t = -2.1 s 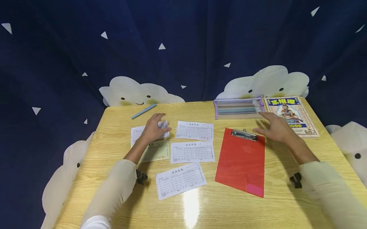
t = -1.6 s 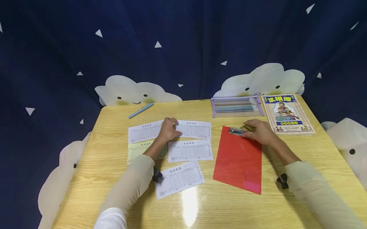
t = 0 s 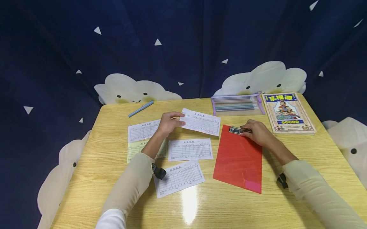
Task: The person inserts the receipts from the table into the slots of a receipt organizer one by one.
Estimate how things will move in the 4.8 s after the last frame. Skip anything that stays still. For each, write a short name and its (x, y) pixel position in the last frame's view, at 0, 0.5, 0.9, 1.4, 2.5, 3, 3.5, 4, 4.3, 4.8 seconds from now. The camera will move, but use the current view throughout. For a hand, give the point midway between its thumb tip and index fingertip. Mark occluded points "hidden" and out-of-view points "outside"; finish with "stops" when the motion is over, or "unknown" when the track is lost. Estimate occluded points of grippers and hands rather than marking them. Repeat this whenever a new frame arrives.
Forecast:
white paper receipt: (200, 122) (228, 144) (239, 146) (240, 146) (242, 140) stops
left hand: (186, 120) (213, 136) (224, 141) (227, 143) (228, 137) (229, 137) (201, 129) (145, 129) (136, 133) (137, 132)

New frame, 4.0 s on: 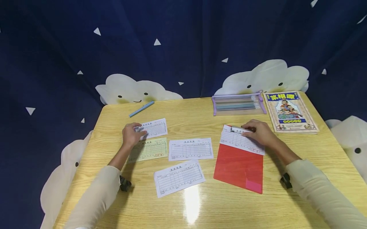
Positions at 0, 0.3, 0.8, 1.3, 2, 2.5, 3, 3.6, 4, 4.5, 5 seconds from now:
white paper receipt: (149, 129) (147, 130) (148, 128) (152, 125) (198, 132) (227, 144) (244, 144) (244, 144) stops
left hand: (146, 128) (137, 133) (138, 132) (144, 125) (195, 127) (219, 135) (230, 142) (230, 142) (230, 141) (230, 137) (230, 135)

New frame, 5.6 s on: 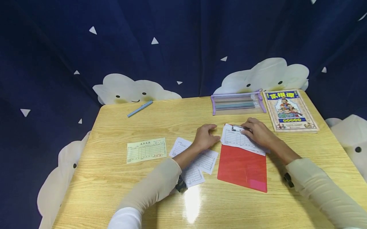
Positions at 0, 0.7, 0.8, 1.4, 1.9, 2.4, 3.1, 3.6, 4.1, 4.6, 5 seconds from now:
white paper receipt: (198, 159) (195, 155) (195, 155) (196, 150) (198, 143) (222, 145) (245, 145) (246, 144) stops
left hand: (219, 132) (185, 146) (184, 148) (183, 144) (184, 135) (208, 135) (230, 140) (232, 142) (232, 138) (234, 137) (229, 136)

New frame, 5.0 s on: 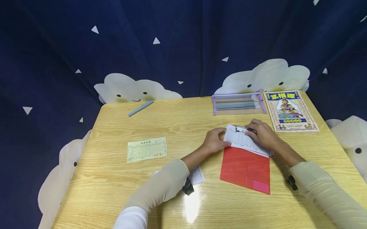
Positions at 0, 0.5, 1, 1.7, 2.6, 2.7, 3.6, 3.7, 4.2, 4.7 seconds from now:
yellow paper receipt: (147, 149) (147, 149) (147, 149) (150, 149) (161, 137) (166, 135) (230, 145) (234, 146) (247, 146) (247, 146)
left hand: (229, 136) (190, 133) (149, 140) (142, 149) (150, 132) (155, 129) (219, 134) (222, 135) (234, 142) (233, 142)

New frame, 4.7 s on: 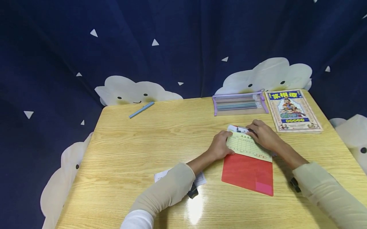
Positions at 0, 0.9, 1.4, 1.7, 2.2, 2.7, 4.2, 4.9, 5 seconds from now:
white paper receipt: (200, 179) (200, 179) (200, 179) (200, 179) (200, 179) (181, 180) (193, 152) (215, 135) (219, 135)
left hand: (235, 143) (237, 139) (230, 136) (211, 138) (178, 161) (166, 178) (183, 146) (211, 128) (215, 128)

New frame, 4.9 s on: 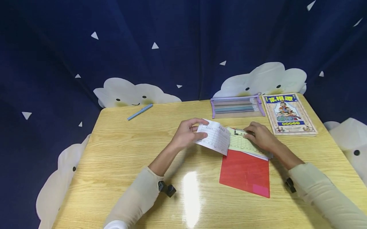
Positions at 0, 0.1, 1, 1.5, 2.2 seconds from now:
white paper receipt: (213, 136) (218, 137) (248, 152) (249, 150) (249, 146)
left hand: (210, 130) (213, 130) (232, 145) (232, 146) (233, 143)

